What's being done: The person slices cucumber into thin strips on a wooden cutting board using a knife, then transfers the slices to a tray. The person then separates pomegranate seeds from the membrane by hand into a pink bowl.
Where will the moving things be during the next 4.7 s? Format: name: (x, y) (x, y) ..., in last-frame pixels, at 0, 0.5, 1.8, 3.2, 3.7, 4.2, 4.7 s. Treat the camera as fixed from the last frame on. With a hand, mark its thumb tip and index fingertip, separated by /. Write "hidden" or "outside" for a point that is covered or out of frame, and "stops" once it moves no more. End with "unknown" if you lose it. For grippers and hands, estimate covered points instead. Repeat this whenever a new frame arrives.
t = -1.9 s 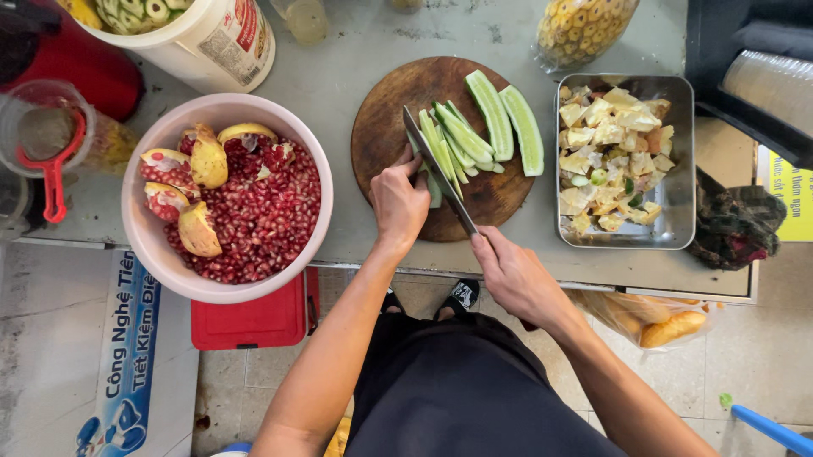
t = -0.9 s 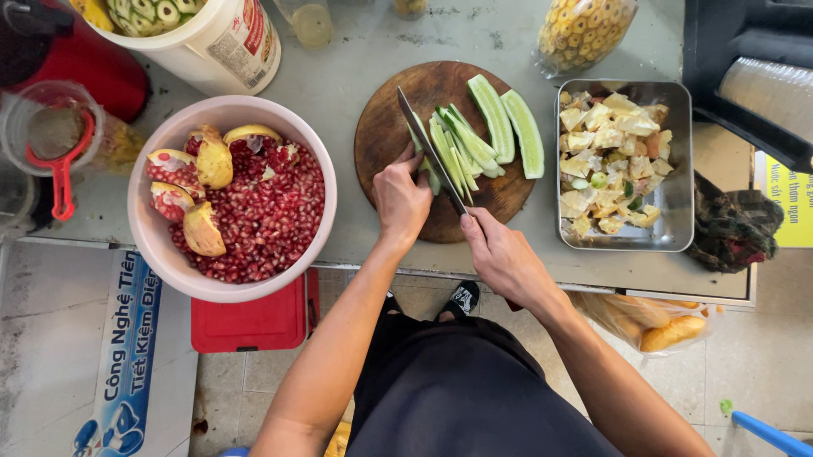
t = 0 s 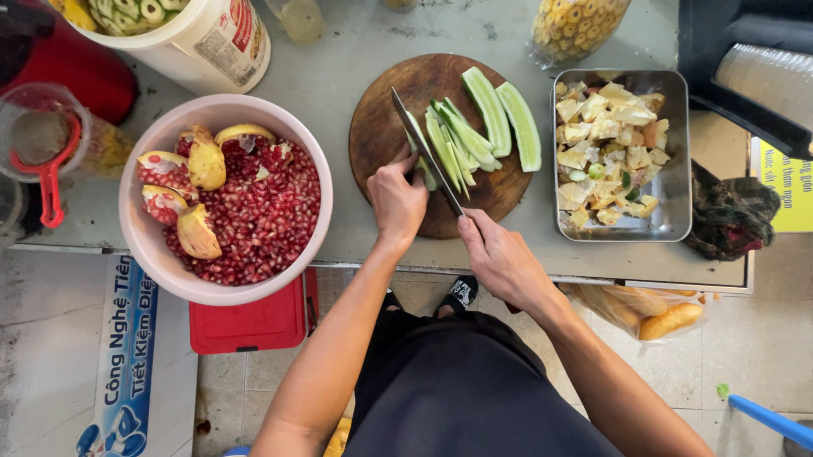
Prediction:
cleaver knife with wooden handle: (442, 184) (440, 178) (442, 189) (455, 155) (481, 190) (456, 175) (446, 182)
cucumber piece: (489, 110) (489, 110) (489, 110) (524, 98) (517, 71) (422, 161) (421, 159)
left hand: (421, 168)/(420, 147) (419, 176)/(420, 155) (418, 174)/(420, 159) (541, 98)/(521, 77) (527, 84)/(506, 13) (435, 173)/(418, 139) (426, 170)/(426, 137)
right hand: (464, 222)/(463, 219) (461, 211)/(460, 206) (462, 231)/(463, 220) (484, 213)/(475, 206) (503, 221)/(499, 233) (471, 209)/(467, 204) (462, 218)/(465, 207)

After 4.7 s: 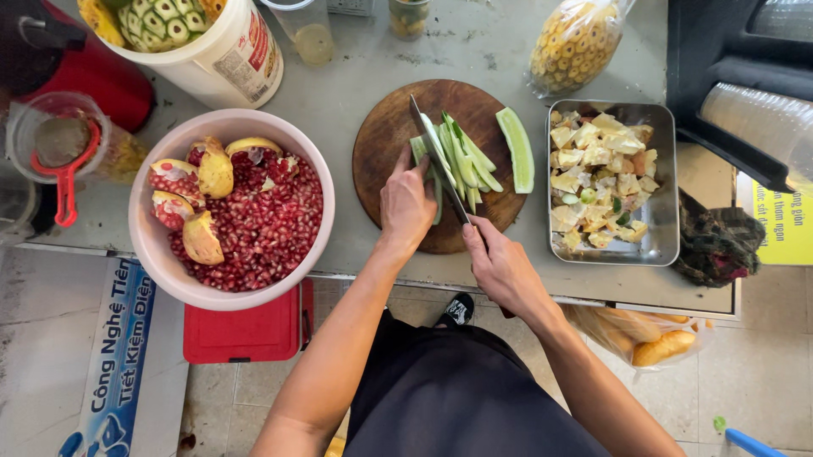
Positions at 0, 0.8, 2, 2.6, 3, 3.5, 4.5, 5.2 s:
right hand: (466, 227)/(467, 218) (470, 228)/(471, 221) (474, 238)/(473, 237) (466, 225)/(465, 216) stops

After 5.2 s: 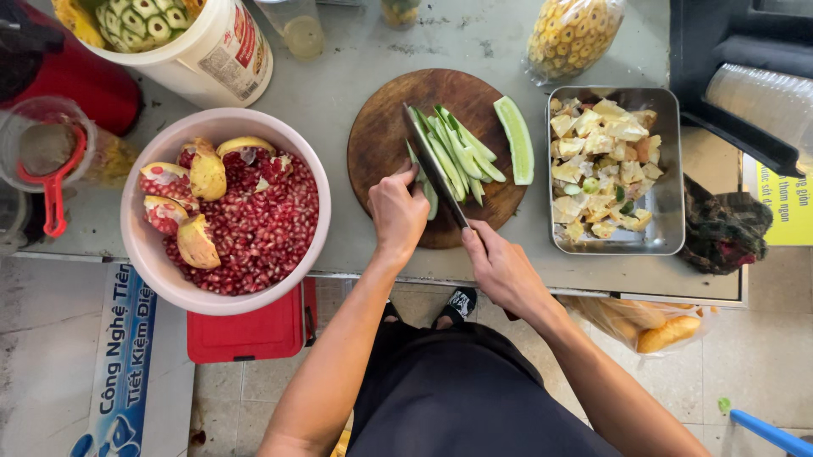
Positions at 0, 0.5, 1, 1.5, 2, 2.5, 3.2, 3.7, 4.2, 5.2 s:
cleaver knife with wooden handle: (447, 196) (450, 209) (434, 181) (439, 191) (438, 184) (440, 199) (445, 201) (440, 199) (439, 200) (434, 195)
left hand: (419, 179)/(418, 159) (419, 177)/(419, 159) (426, 190)/(419, 167) (421, 182)/(418, 161) (422, 186)/(417, 163) (420, 182)/(417, 164) (419, 181)/(416, 162) (420, 186)/(419, 164) (414, 185)/(406, 169) (412, 188)/(406, 176)
right hand: (464, 228)/(464, 220) (469, 243)/(467, 238) (452, 216)/(452, 211) (457, 226)/(457, 221) (456, 218)/(456, 209) (461, 240)/(461, 234) (464, 238)/(464, 231) (463, 241)/(460, 233) (457, 237)/(459, 227) (452, 231)/(452, 226)

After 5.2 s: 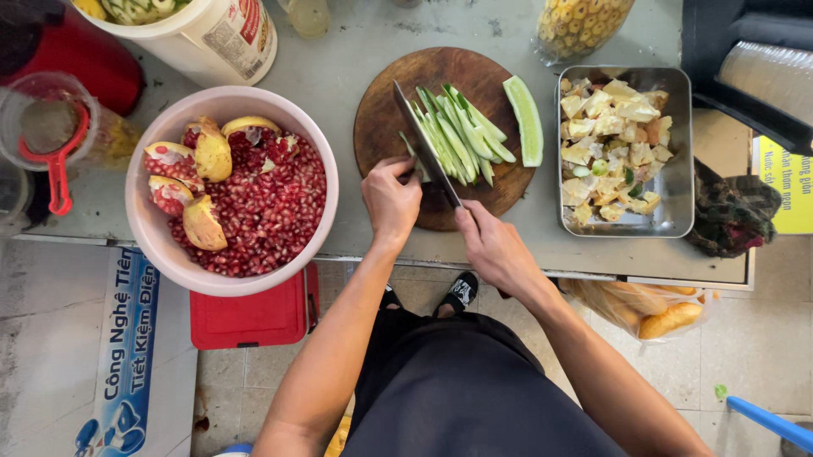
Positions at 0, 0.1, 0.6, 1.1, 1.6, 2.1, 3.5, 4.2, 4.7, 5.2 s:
cleaver knife with wooden handle: (440, 175) (446, 185) (440, 192) (444, 184) (462, 183) (428, 176) (441, 194) (434, 188) (434, 179) (443, 199)
cucumber piece: (527, 119) (527, 119) (527, 119) (527, 119) (527, 119) (532, 128) (413, 171) stops
left hand: (417, 169)/(411, 157) (415, 170)/(408, 160) (415, 169)/(410, 162) (413, 171)/(408, 162) (462, 104)/(459, 90) (558, 110)/(526, 59) (413, 169)/(414, 141) (410, 171)/(415, 142) (407, 169)/(408, 144) (407, 170)/(409, 147)
right hand: (458, 211)/(457, 207) (463, 217)/(462, 210) (461, 230)/(460, 228) (461, 215)/(458, 211) (476, 212)/(469, 204) (477, 233)/(468, 233) (459, 233)/(459, 224) (452, 220)/(452, 217) (452, 214)/(452, 206) (466, 234)/(464, 231)

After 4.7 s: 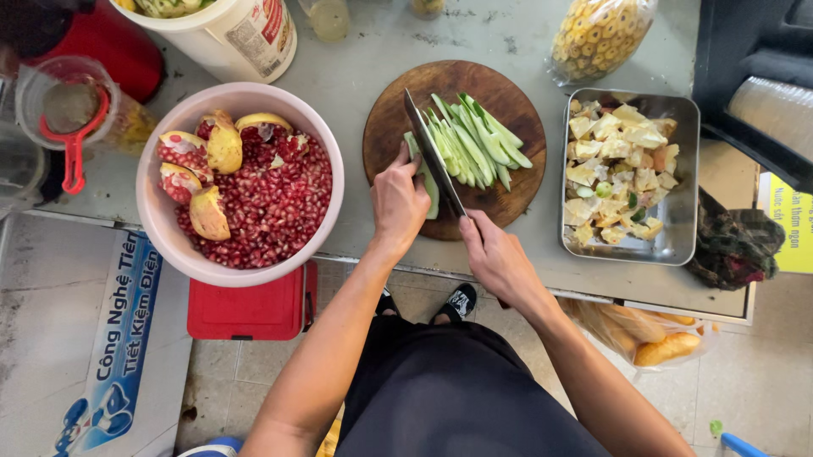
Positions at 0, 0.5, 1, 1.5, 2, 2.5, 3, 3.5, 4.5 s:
cleaver knife with wooden handle: (446, 184) (454, 204) (450, 191) (446, 195) (449, 188) (450, 200) (439, 183) (451, 205) (442, 186)
right hand: (462, 220)/(462, 213) (473, 240)/(472, 238) (470, 229)/(469, 224) (464, 231)/(463, 228) (465, 223)/(465, 217) (462, 233)/(464, 227) (459, 220)/(458, 213) (471, 242)/(470, 244) (460, 224)/(459, 220)

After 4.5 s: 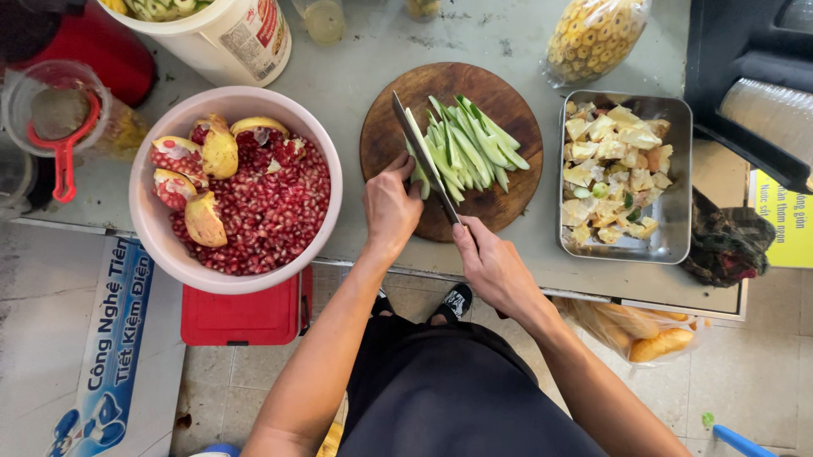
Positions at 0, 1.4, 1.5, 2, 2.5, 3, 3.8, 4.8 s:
cleaver knife with wooden handle: (438, 189) (433, 189) (431, 180) (436, 196) (433, 189) (458, 187) (493, 197) (533, 176)
pile of cucumber strips: (467, 145) (467, 145) (467, 145) (467, 145) (467, 145) (466, 143) (490, 136) (475, 129)
left hand: (416, 180)/(414, 154) (414, 184)/(419, 159) (413, 184)/(415, 159) (413, 182)/(415, 161) (413, 184)/(413, 165) (422, 179)/(423, 165) (485, 162)/(458, 140) (489, 127)/(437, 104)
right hand: (457, 227)/(456, 223) (451, 228)/(452, 227) (449, 216)/(447, 214) (454, 234)/(453, 229) (451, 226)/(450, 225) (468, 230)/(472, 208) (504, 247)/(504, 210) (535, 222)/(546, 195)

